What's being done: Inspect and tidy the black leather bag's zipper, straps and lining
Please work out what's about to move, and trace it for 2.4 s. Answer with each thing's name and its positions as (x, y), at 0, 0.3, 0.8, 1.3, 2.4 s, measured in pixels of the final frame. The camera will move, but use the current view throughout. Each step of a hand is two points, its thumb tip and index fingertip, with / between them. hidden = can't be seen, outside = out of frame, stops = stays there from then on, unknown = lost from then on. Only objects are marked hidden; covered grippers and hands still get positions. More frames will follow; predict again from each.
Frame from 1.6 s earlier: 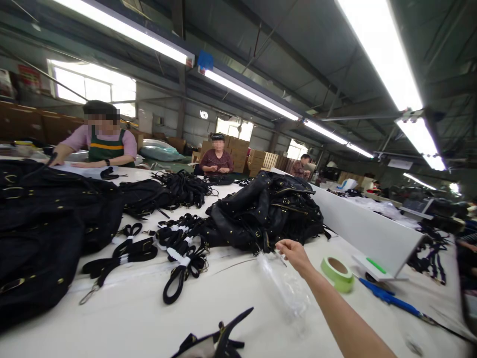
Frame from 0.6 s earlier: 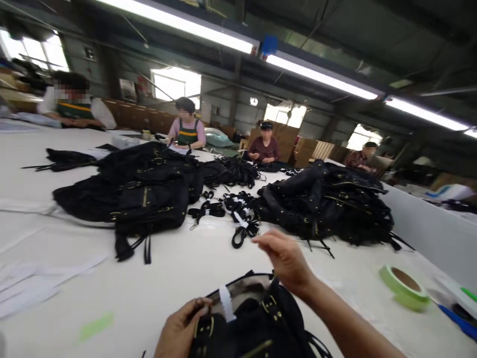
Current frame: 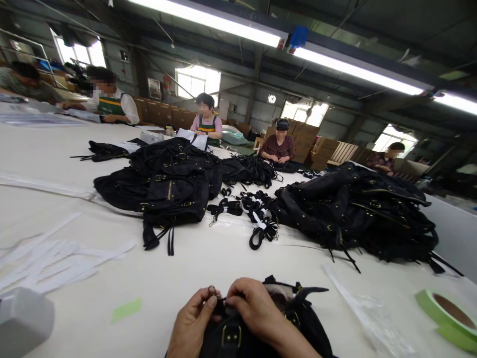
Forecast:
black leather bag: (261, 330) (260, 326) (262, 323) (257, 332) outside
right hand: (232, 302)/(228, 306) (230, 301)/(225, 305) (230, 304)/(227, 307) (258, 303)/(250, 301) (273, 279)/(263, 283)

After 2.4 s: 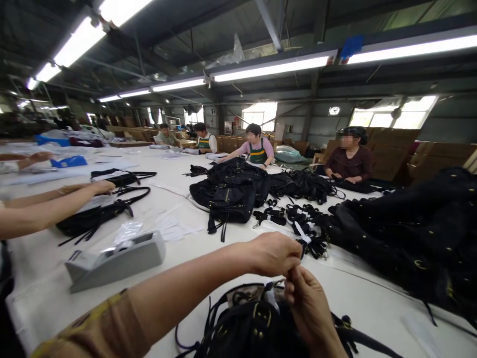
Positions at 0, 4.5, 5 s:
black leather bag: (253, 328) (293, 352) outside
right hand: (293, 267)/(286, 273) (244, 343)/(243, 349) (242, 356)/(241, 350)

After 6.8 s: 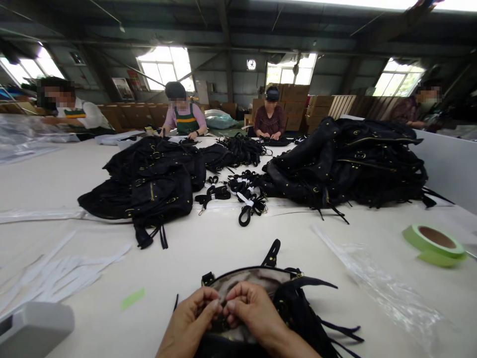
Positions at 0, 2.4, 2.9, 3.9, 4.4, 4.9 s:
black leather bag: (257, 316) (233, 234) (240, 278) (248, 281) (250, 285) (274, 298)
left hand: (219, 300)/(218, 304) (121, 263)/(111, 263) unknown
right hand: (227, 305)/(227, 300) (346, 235)/(346, 232) (313, 316)/(310, 271) (337, 330)/(334, 334) (351, 331)/(344, 336) (362, 340)/(356, 315)

